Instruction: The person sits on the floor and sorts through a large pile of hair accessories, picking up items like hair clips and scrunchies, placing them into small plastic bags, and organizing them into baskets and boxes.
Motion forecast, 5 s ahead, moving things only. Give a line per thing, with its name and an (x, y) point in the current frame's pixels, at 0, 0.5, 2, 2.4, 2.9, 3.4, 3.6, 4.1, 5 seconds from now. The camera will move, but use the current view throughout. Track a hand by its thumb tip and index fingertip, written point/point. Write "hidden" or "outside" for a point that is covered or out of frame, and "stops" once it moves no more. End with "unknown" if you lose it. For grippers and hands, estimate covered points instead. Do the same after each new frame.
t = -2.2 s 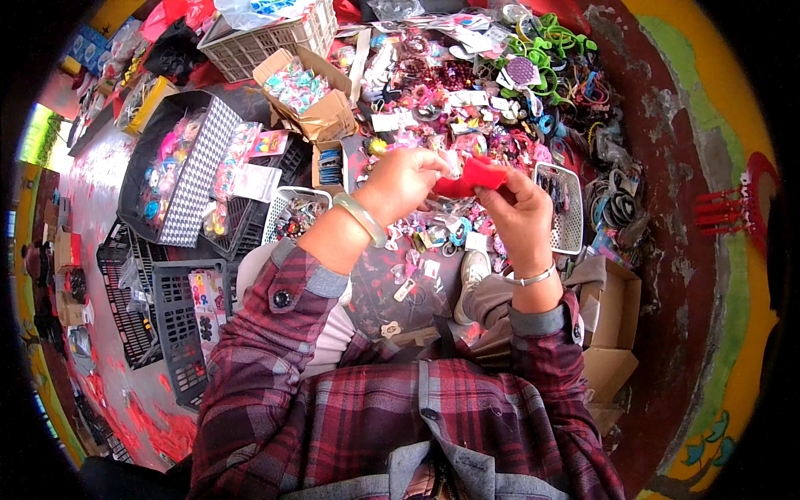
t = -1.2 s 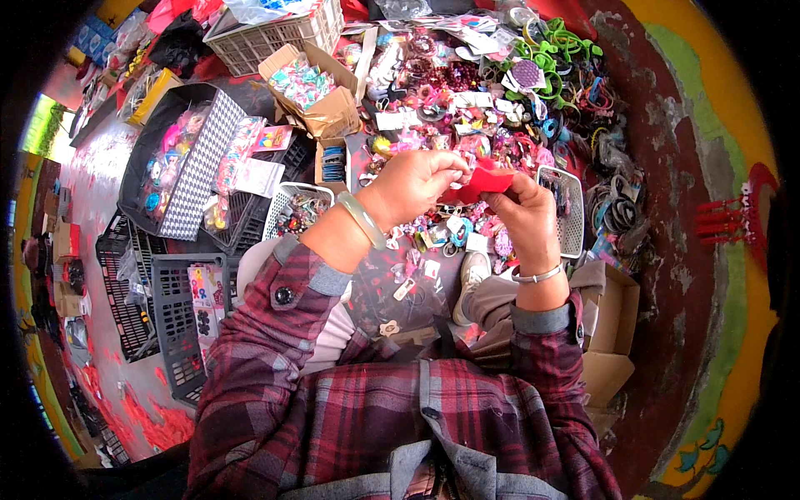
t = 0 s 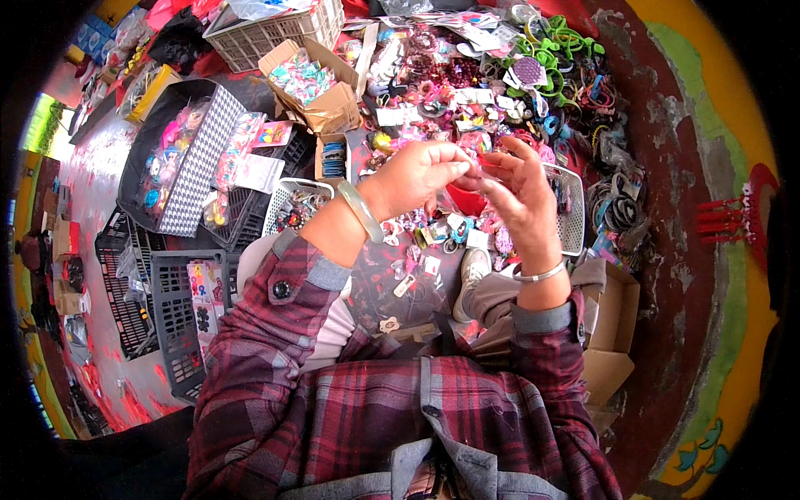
red bow in clear plastic bag: (468, 195) (484, 176) (476, 183) (473, 189) (474, 192) (473, 186) (468, 190) (472, 195) (463, 196)
left hand: (466, 165)/(476, 172) (437, 115)/(452, 123) (487, 193)/(494, 181) (479, 184)/(486, 174) (478, 179)/(487, 166) (480, 167)/(490, 155) (480, 170)/(492, 163) (483, 183)/(496, 155) (472, 157)/(484, 161)
right hand: (478, 187)/(503, 142) (501, 171)/(493, 162) (504, 173)/(498, 159) (496, 175)/(494, 158) (502, 171)/(498, 161) (509, 170)/(522, 148) (489, 177)/(501, 159) (491, 180)/(495, 174) (480, 181)/(483, 166)

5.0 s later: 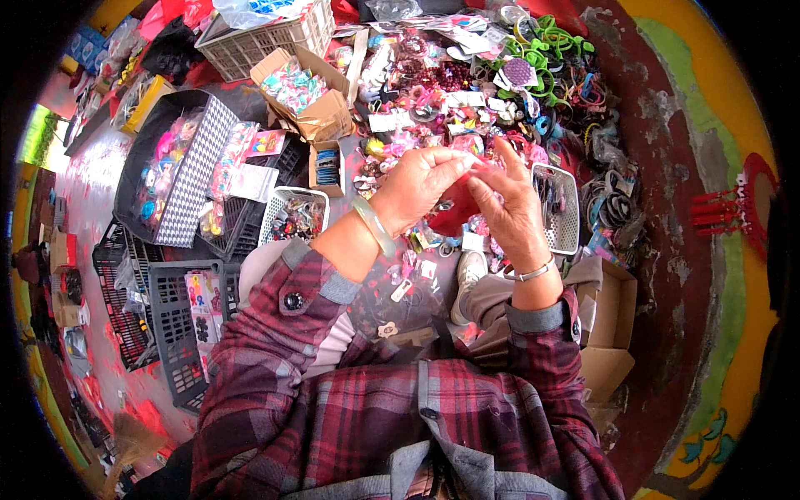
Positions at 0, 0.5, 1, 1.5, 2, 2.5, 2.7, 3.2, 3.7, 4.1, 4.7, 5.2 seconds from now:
red bow in clear plastic bag: (455, 200) (454, 187) (456, 186) (458, 187) (468, 193) (470, 196) (473, 201) (467, 203) (464, 198) (462, 209) (453, 196) (466, 196)
left hand: (463, 161)/(475, 164) (453, 144)/(468, 147) (455, 144)/(471, 146) (457, 144)/(474, 148) (467, 159)/(480, 151) (471, 175)/(483, 166) (473, 175)/(487, 169) (468, 183)/(482, 182) (468, 176)/(481, 171) (472, 180)/(485, 177) (456, 169)/(469, 165) (464, 189)/(478, 179)
right hand: (471, 184)/(474, 170) (475, 183)/(482, 166) (479, 182)/(487, 165) (473, 186)/(483, 163) (484, 176)/(507, 148) (498, 171)/(508, 149) (500, 171)/(509, 155) (483, 179)/(483, 171) (538, 164)/(540, 159) (483, 178)/(485, 166) (530, 167)/(533, 163) (480, 182)/(482, 179)

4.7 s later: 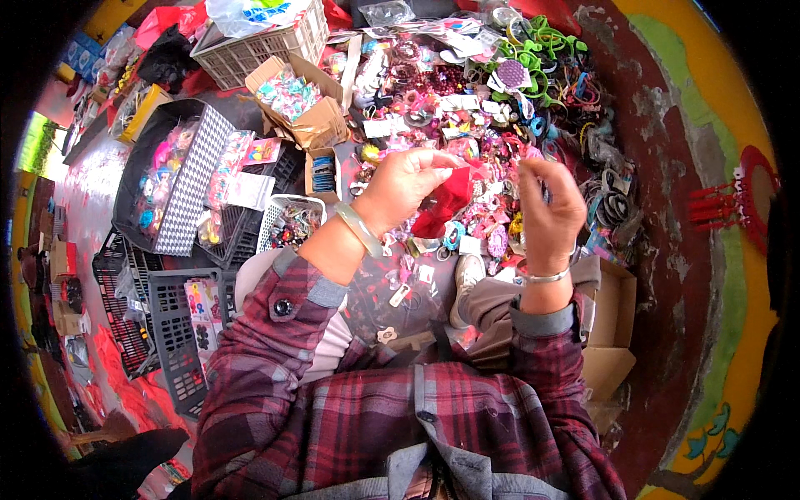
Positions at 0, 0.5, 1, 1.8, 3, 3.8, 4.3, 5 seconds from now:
red bow in clear plastic bag: (446, 200) (459, 201) (461, 204) (414, 163) (454, 196) (465, 209) (458, 213) (460, 193)
left hand: (449, 174)/(462, 169) (458, 193)/(472, 182) (461, 192)/(472, 181) (400, 133)/(410, 122) (452, 174)/(466, 161) (455, 174)/(467, 163) (435, 160)/(452, 160) (451, 161)/(453, 146)
right hand: (523, 170)/(526, 165) (473, 186)/(475, 183) (496, 179)/(500, 178) (499, 215)/(493, 209) (471, 188)/(483, 178) (491, 182)/(491, 169) (499, 191)/(486, 186) (502, 170)/(482, 164)

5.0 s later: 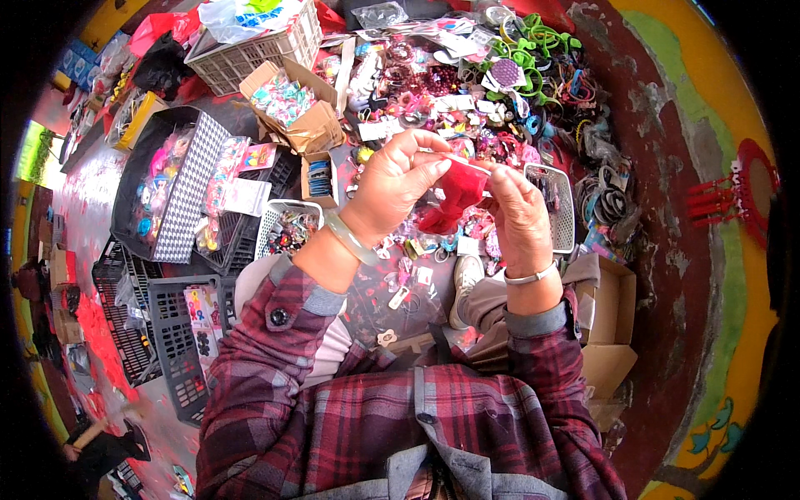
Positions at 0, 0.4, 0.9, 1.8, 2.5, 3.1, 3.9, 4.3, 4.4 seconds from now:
red bow in clear plastic bag: (455, 196) (456, 198) (454, 195) (465, 192) (454, 166) (446, 174) (479, 151) (424, 137) (360, 140)
left hand: (444, 164)/(447, 148) (432, 152)/(443, 146) (435, 158)/(449, 147) (441, 161)/(451, 165) (406, 124)/(428, 131) (407, 128)/(424, 138) (435, 155)/(440, 158) (371, 140)/(377, 142) (325, 143)/(334, 136)
right hand: (497, 171)/(477, 166) (498, 178)/(488, 174) (493, 176)/(482, 167) (534, 162)/(516, 161) (511, 174)/(500, 169) (518, 168)/(502, 169) (535, 155)/(515, 149) (494, 133)/(477, 128) (463, 128)/(432, 120)

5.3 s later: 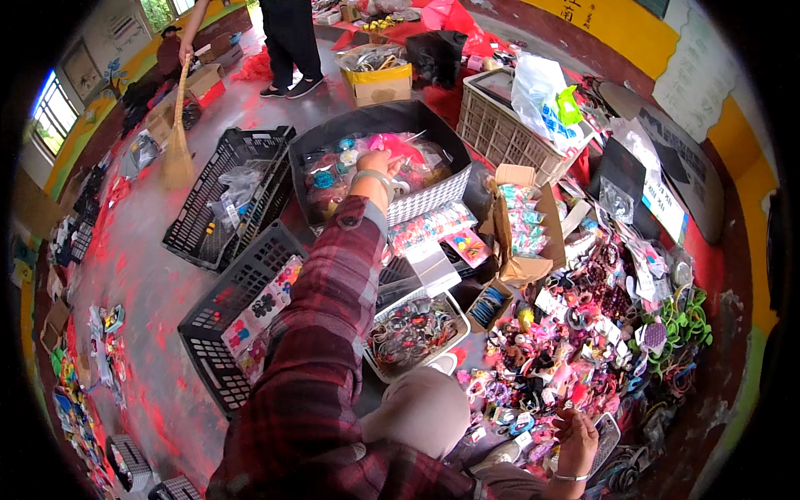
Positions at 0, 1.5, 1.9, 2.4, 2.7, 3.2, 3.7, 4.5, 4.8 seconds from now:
left hand: (387, 150)/(385, 149) (436, 326)/(437, 330) (596, 335)/(582, 361) (557, 336)/(552, 353) (558, 339)/(549, 363) (569, 354)/(559, 379) (574, 368)/(562, 394) stops
right hand: (580, 413)/(570, 411) (603, 472)/(594, 469) (633, 407)/(621, 416) (498, 406)/(500, 404) (498, 393)/(509, 392) (495, 388)/(498, 391) (487, 399)/(487, 397) (499, 401)/(498, 400) (518, 406)/(514, 406)

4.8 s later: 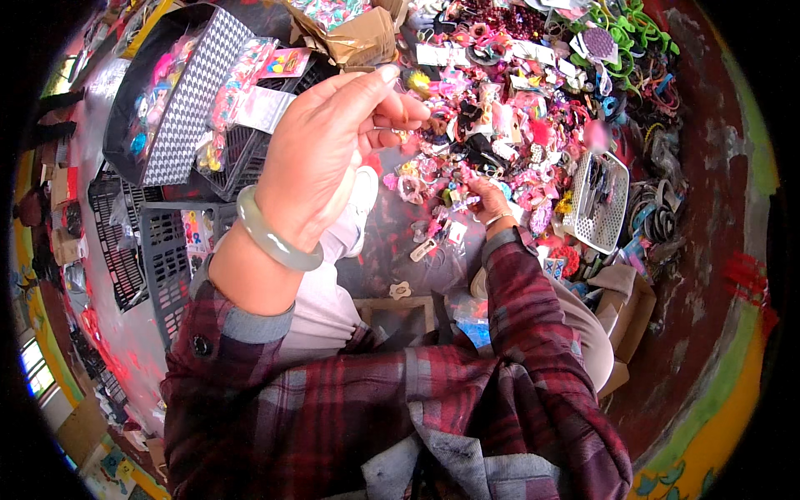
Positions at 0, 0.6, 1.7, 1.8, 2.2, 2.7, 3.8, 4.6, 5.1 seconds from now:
small clear plastic bag with yellowish label: hidden hidden (456, 158) (453, 157) (444, 139) (447, 137) (456, 133) (580, 263) hidden
left hand: (379, 71)/(395, 113) (386, 79)/(405, 124) (388, 74)/(396, 109) (388, 76)/(396, 107) (430, 147)/(429, 137) (428, 160)/(437, 155) (391, 124)/(443, 98) (436, 143)/(446, 130) (442, 159)/(447, 147)
right hand: (472, 179)/(469, 182) (467, 217)/(471, 216) (484, 162)/(468, 154) (482, 157)/(462, 148) (476, 138)/(469, 141) (484, 137)/(475, 141) (493, 133)/(474, 118) (591, 267)/(587, 266) (571, 274)/(566, 273)

